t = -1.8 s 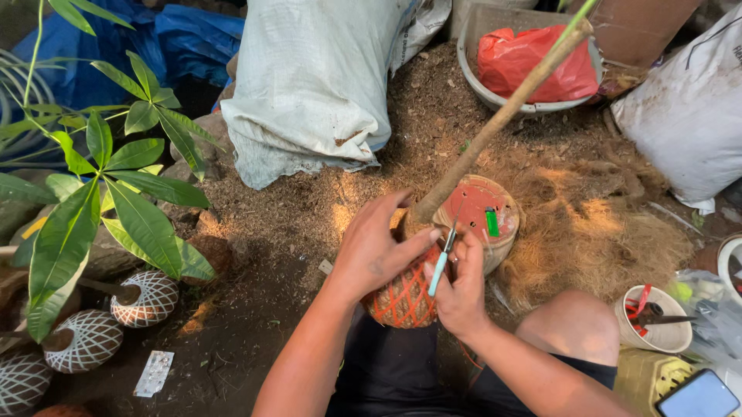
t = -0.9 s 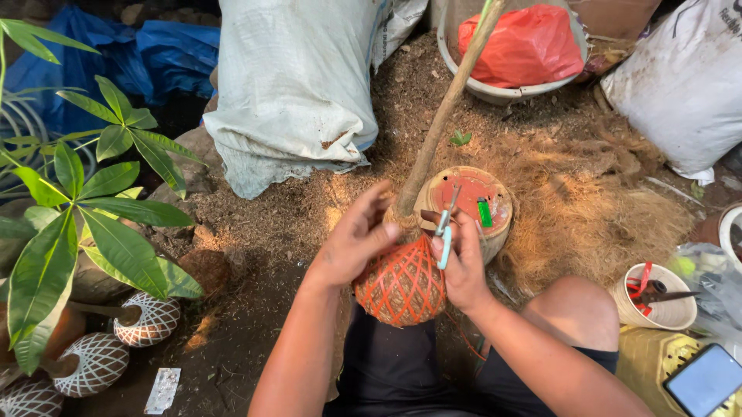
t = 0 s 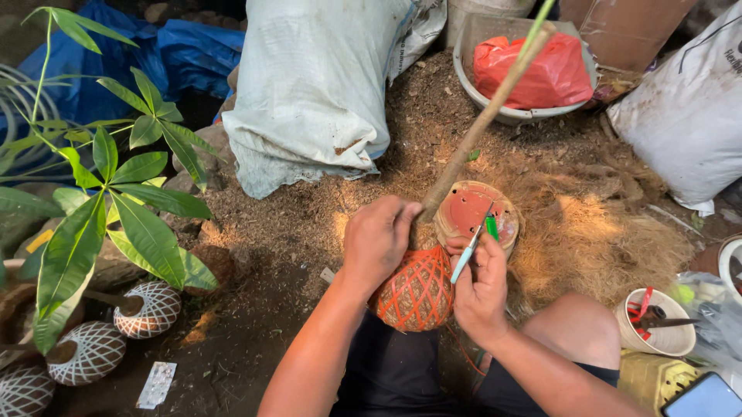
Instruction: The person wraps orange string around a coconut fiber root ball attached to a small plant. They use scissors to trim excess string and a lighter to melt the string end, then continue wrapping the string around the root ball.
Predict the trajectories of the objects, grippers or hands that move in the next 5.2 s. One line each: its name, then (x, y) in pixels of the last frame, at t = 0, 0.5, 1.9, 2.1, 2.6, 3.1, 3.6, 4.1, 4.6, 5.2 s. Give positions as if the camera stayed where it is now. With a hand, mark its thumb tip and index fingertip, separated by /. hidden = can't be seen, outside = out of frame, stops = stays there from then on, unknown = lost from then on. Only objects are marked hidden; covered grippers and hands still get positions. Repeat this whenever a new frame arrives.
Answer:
scissors with light blue handles: (471, 246) (464, 232) (485, 260) (481, 259) (473, 255) (476, 258) (470, 256) (480, 254) (470, 256) (461, 264)
left hand: (419, 205)/(413, 208) (389, 200)/(397, 187) (441, 244)/(427, 217) (439, 243)/(433, 206) (438, 244)/(436, 204) (438, 244)/(434, 199) (441, 245)/(438, 201) (451, 247)/(436, 191) (450, 249)/(429, 179) (451, 253)/(413, 169)
right hand: (458, 260)/(478, 231) (454, 249)/(468, 220) (486, 278)/(467, 253) (485, 277)/(464, 252) (480, 278)/(460, 247) (478, 283)/(470, 249) (471, 278)/(461, 246) (489, 280)/(476, 260) (475, 278)/(463, 253) (455, 283)/(461, 261)

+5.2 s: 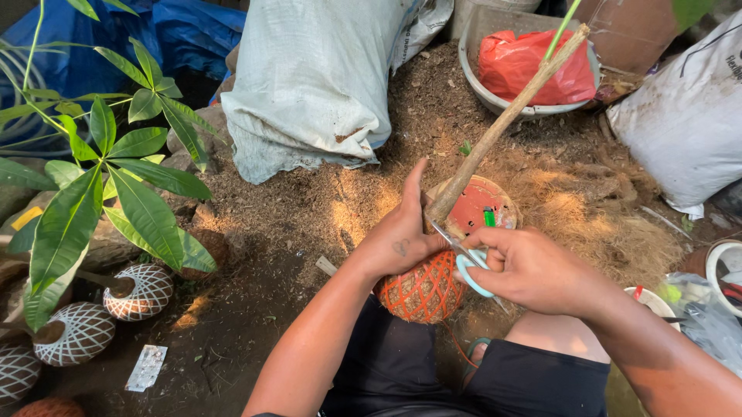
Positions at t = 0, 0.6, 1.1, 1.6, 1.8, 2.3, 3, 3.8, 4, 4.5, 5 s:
small plant with root ball wrapped in orange string: (421, 284) (420, 284) (402, 281) (416, 257) (426, 228) (425, 147) (433, 174) (445, 182) (463, 182) (451, 154) (458, 168)
scissors with light blue handles: (463, 255) (462, 247) (454, 241) (485, 231) (465, 223) (481, 226) (474, 212) (518, 227) stops
small white disc: hidden hidden hidden hidden hidden hidden (476, 218) (494, 208) (501, 203) (517, 206) (459, 214)
left hand: (453, 244)/(419, 158) (454, 244)/(406, 158) (413, 214)/(410, 200) (426, 182)/(417, 193) (418, 119)/(406, 144) outside outside/(369, 19) (341, 42)/(374, 74) (353, 48)/(382, 79) outside/(368, 44) outside/(382, 18)
right hand: (458, 273)/(462, 252) (459, 269)/(465, 261) (450, 265)/(454, 236) (480, 241)/(480, 225) (465, 232)/(462, 217) (478, 223)/(483, 217) (477, 225)/(479, 224) (498, 217)/(488, 208) (505, 212)/(493, 205) (512, 216)/(515, 205) (457, 222)/(462, 217)

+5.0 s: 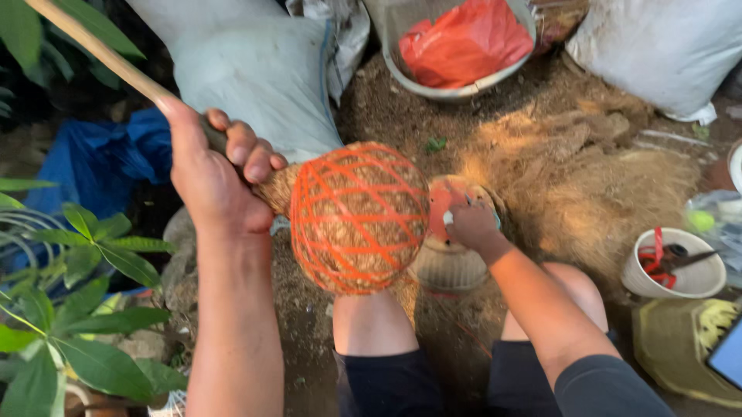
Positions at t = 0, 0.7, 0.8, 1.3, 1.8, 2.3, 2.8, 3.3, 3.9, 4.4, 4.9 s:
small plant with root ball wrapped in orange string: (358, 218) (366, 241) (365, 237) (355, 218) (356, 208) (356, 216) (387, 248) (402, 264) (401, 256) (398, 279) (398, 266)
left hand: (156, 112)/(216, 129) (230, 138)/(269, 153) (228, 139)/(267, 152) (260, 137)/(280, 148) (265, 135)/(281, 141) (267, 130)/(282, 137) (233, 138)/(262, 141) (353, 153)/(378, 148) (345, 257)/(371, 233) (335, 258)/(392, 233) (332, 274)/(381, 237)
right hand: (449, 227)/(452, 219) (419, 288)/(412, 166) (418, 293)/(411, 172) (439, 224)/(398, 179) (416, 284)/(407, 182) (443, 273)/(406, 187) (470, 233)/(404, 207) (467, 221)/(420, 204) (422, 223)/(415, 189) (377, 199)/(367, 193) (414, 273)/(416, 221)

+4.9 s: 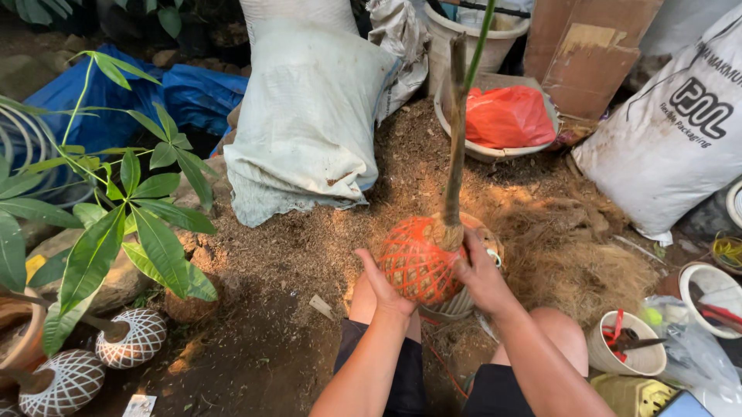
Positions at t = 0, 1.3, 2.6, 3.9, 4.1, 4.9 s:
small plant with root ball wrapped in orange string: (423, 261) (442, 260) outside outside outside outside
left hand: (356, 253)/(406, 235) (379, 234)/(420, 228) outside outside outside outside
right hand: (452, 263)/(450, 227) (505, 228)/(455, 215) (247, 386)/(239, 372) (247, 373)/(237, 344) (270, 372)/(263, 341) (282, 369)/(273, 339)

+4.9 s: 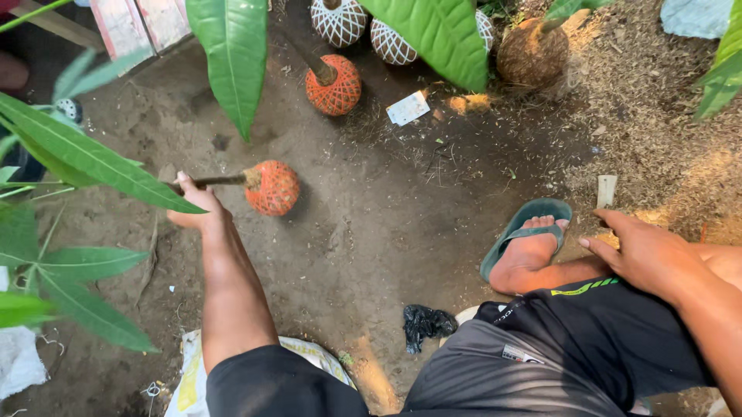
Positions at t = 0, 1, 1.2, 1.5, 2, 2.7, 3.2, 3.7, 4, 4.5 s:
small plant with root ball wrapped in orange string: (271, 188) (285, 199) (287, 198) (285, 194) (285, 177) (313, 94) (314, 83) (314, 101) (314, 101) hidden
left hand: (177, 175)/(179, 181) (238, 189)/(234, 195) (241, 192)/(215, 203) (233, 191)/(222, 198) (206, 156)/(209, 163) (231, 83)/(236, 85) (252, 83)/(251, 87) (306, 133)/(299, 135) (541, 331)/(569, 304) (674, 324)/(705, 300)
right hand: (588, 243)/(602, 212) (589, 240)/(606, 209) (590, 239)/(607, 206) (584, 236)/(601, 204) (585, 238)/(601, 207) (575, 240)/(584, 206) (576, 236)/(583, 202) (576, 238)/(575, 219) outside outside

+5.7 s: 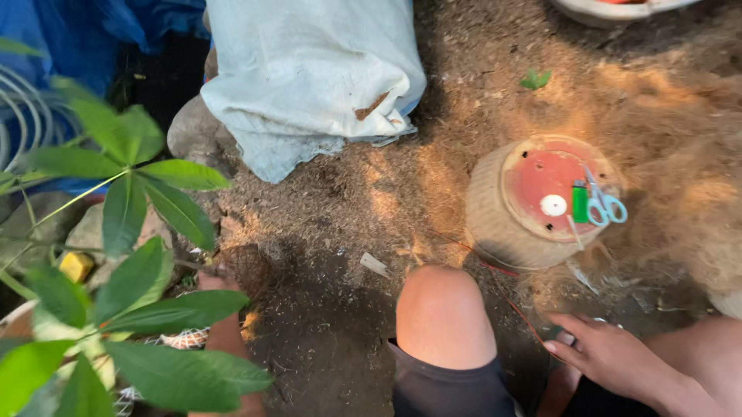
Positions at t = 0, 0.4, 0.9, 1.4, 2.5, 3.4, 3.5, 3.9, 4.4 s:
small white disc: (553, 205) (553, 205) (553, 205) (553, 205) (553, 205) (551, 209) (558, 204) (594, 178) (622, 374)
small plant with bare brown coconut fiber root ball: (241, 273) (337, 243) outside outside (611, 399) (505, 276) (503, 272) (498, 250) (475, 257)
left hand: (204, 252)/(210, 247) (285, 201)/(275, 200) (506, 231)/(492, 203) (468, 218)/(496, 218) (420, 209)/(462, 207) (406, 200)/(429, 193) (411, 193)/(413, 182) (406, 173)/(437, 169) (381, 178)/(424, 172)
right hand: (544, 344)/(544, 311) (560, 339)/(555, 303) outside/(607, 265) (687, 321)/(670, 255) (660, 375)/(626, 246) (547, 221)/(552, 198) (552, 222)/(566, 209) (584, 181)/(583, 163) (578, 344)/(588, 341)

